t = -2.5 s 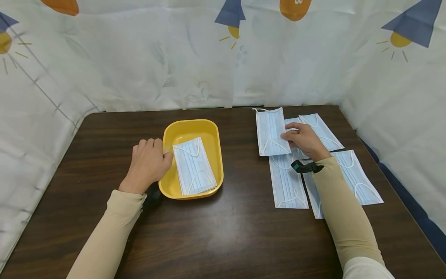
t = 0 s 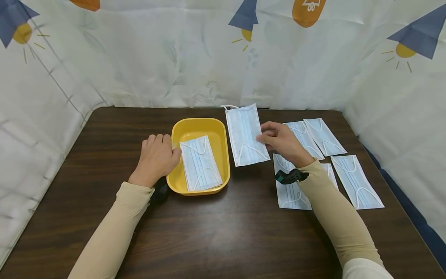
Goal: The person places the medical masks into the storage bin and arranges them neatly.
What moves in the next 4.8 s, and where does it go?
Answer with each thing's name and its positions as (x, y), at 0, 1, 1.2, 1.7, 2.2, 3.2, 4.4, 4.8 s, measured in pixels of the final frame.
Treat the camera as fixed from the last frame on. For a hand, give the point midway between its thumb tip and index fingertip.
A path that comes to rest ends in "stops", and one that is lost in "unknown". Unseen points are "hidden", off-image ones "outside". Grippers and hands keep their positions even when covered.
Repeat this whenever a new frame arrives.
light blue medical mask: (246, 136) (220, 142) (215, 145) (207, 149) (202, 156) (201, 161) stops
right hand: (251, 135) (223, 141) (218, 143) (211, 146) (203, 151) (203, 144) (223, 136) (237, 135)

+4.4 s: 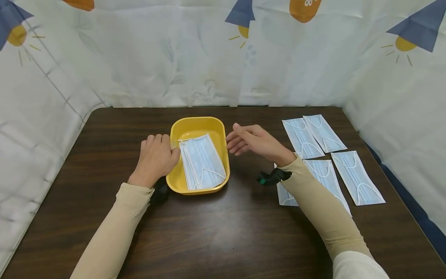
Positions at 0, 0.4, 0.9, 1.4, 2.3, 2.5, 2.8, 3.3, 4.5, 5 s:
right hand: (222, 135) (236, 133) (255, 131) (271, 132) (287, 134) (289, 135) (293, 137) (294, 145) (293, 151) (291, 153)

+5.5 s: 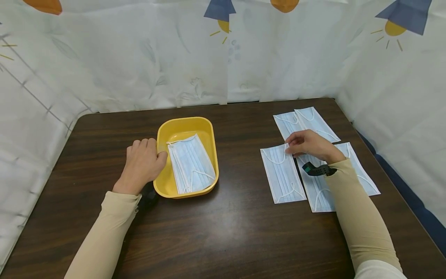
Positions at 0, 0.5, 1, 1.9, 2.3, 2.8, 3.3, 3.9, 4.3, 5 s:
light blue medical mask: (283, 173) (282, 174) (282, 172) (280, 169) (278, 165) (276, 166) (274, 163) (273, 158) (272, 155) (267, 150)
right hand: (281, 149) (281, 154) (281, 150) (281, 157) (279, 153) (278, 158) (275, 152) (275, 147) (274, 144) (271, 139)

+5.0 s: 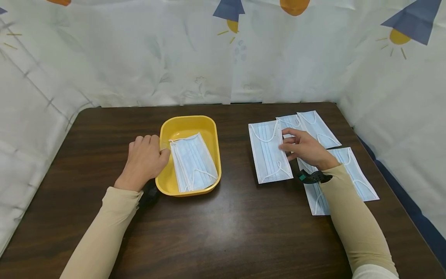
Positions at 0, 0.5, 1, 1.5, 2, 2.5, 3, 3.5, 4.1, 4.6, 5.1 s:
light blue medical mask: (270, 151) (263, 146) (252, 145) (240, 145) (222, 145) (206, 148) (196, 151) (190, 154) (186, 157) (186, 161) (189, 163)
right hand: (274, 140) (268, 137) (255, 136) (243, 136) (225, 136) (209, 137) (198, 140) (191, 143) (184, 147) (186, 147) (195, 140)

